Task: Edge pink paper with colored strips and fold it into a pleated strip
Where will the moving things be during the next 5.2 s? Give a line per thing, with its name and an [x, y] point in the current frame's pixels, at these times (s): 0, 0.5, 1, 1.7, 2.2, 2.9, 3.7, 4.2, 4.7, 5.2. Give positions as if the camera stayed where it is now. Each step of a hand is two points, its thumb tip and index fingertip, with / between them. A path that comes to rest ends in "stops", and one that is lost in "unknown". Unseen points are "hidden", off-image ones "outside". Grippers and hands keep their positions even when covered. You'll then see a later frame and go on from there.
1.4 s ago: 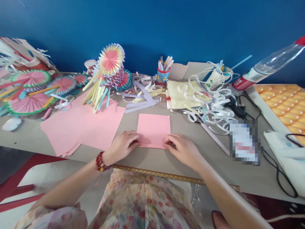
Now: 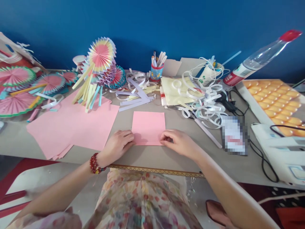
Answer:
pink paper with yellow and lavender edge strips: [148, 128] [149, 128] [149, 128] [149, 128] [149, 128] [148, 128] [146, 130] [143, 123] [145, 129] [145, 128]
left hand: [135, 140]/[132, 144] [136, 140]/[132, 144] [135, 140]/[132, 144] [134, 145]/[145, 143] [131, 167]/[138, 143] [130, 167]/[136, 143] [142, 159]/[147, 145] [126, 138]/[136, 120] [138, 142]/[144, 137] [133, 141]/[134, 143]
right hand: [163, 141]/[163, 143] [163, 140]/[163, 143] [161, 141]/[163, 143] [163, 145]/[158, 145] [163, 154]/[159, 144] [163, 156]/[159, 144] [159, 150]/[155, 150] [161, 160]/[153, 153] [160, 145]/[156, 144] [161, 144]/[160, 146]

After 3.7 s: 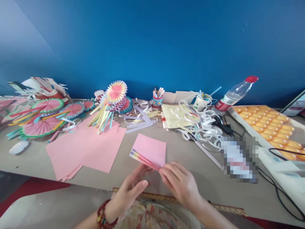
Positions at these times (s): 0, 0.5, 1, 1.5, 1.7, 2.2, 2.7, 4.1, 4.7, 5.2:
pink paper with yellow and lavender edge strips: [150, 151] [147, 144] [148, 150] [149, 150] [149, 151] [149, 149] stops
left hand: [146, 180]/[151, 166] [132, 159]/[142, 142] [142, 163]/[148, 158] [138, 163]/[138, 165] [139, 161]/[139, 163] [139, 157]/[138, 160] [139, 157]/[137, 159] [138, 157]/[136, 161] stops
right hand: [163, 172]/[158, 172] [164, 181]/[157, 173] [163, 167]/[159, 166] [164, 167]/[163, 169] [164, 166]/[164, 168] [163, 161]/[166, 164] stops

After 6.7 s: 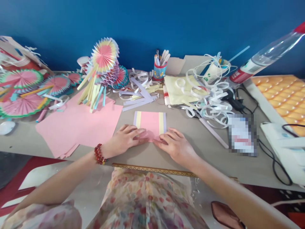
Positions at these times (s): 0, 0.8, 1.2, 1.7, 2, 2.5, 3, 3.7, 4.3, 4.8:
pink paper with yellow and lavender edge strips: [150, 126] [151, 125] [149, 124] [150, 123] [149, 123] [149, 125] [147, 114] [152, 115] [153, 125] [153, 124]
left hand: [136, 140]/[149, 139] [148, 171]/[150, 139] [151, 168]/[149, 137] [146, 166]/[144, 136] [144, 164]/[141, 135] [139, 155]/[140, 135] [142, 142]/[141, 130] [141, 131]/[150, 126] [142, 137]/[142, 140] [141, 131]/[140, 134]
right hand: [162, 143]/[153, 141] [158, 149]/[152, 141] [163, 149]/[156, 138] [161, 155]/[158, 138] [161, 157]/[159, 138] [159, 146]/[155, 135] [151, 138]/[150, 135] [161, 130]/[156, 130] [164, 140]/[163, 142] [164, 133]/[164, 136]

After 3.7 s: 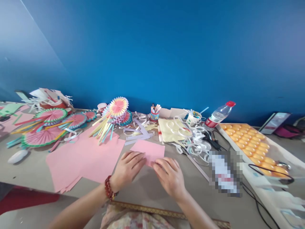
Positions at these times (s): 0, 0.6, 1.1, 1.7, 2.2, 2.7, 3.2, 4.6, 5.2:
pink paper with yellow and lavender edge strips: [149, 152] [150, 160] stops
left hand: [141, 165]/[147, 161] [141, 172]/[140, 175] [140, 166]/[139, 168] [140, 165]/[137, 169] [140, 166]/[137, 169] [139, 166]/[137, 169] [138, 166]/[136, 169] stops
right hand: [156, 165]/[152, 164] [159, 175]/[158, 178] [159, 168]/[160, 171] stops

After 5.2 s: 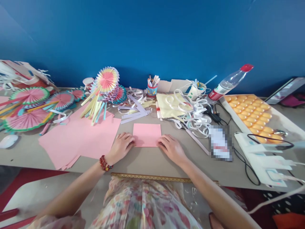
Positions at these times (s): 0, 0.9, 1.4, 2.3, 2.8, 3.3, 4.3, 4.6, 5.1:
pink paper with yellow and lavender edge strips: [147, 135] [147, 136] [147, 136] [140, 137] [147, 128] [147, 133] [151, 147] [153, 147] [152, 150]
left hand: [135, 143]/[134, 144] [130, 145]/[143, 144] [130, 154]/[137, 144] [140, 152]/[143, 142] [134, 139]/[142, 130] [136, 143]/[139, 141] [142, 146]/[146, 146] [149, 147]/[152, 146] [147, 146]/[149, 150]
right hand: [159, 143]/[158, 144] [161, 144]/[159, 147] [163, 149]/[157, 147] [152, 150]/[149, 149] [155, 146]/[153, 141] [158, 144]/[154, 143] [162, 149]/[159, 149] [161, 146]/[161, 150] [160, 146]/[159, 150]

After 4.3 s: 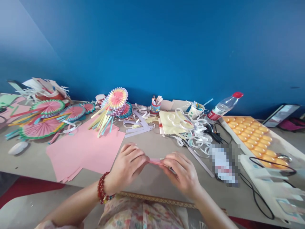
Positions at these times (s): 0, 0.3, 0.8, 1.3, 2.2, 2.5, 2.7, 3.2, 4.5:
pink paper with yellow and lavender edge strips: [155, 162] [157, 163] [156, 165] [157, 162] [156, 161] [155, 159] [155, 159] [153, 159] [163, 164]
left hand: [146, 161]/[150, 161] [153, 162]/[156, 162] [151, 161]/[152, 166] [148, 159]/[150, 163] [143, 157]/[145, 160] [142, 157]/[146, 154] [139, 157]/[144, 144] [141, 159]/[147, 147] [156, 162]/[164, 168]
right hand: [165, 165]/[162, 165] [164, 162]/[164, 166] [163, 162]/[162, 166] [169, 161]/[168, 166] [171, 162]/[170, 165] [173, 160]/[171, 164] [173, 160]/[172, 163] [170, 161]/[168, 164] [170, 165]/[170, 168]

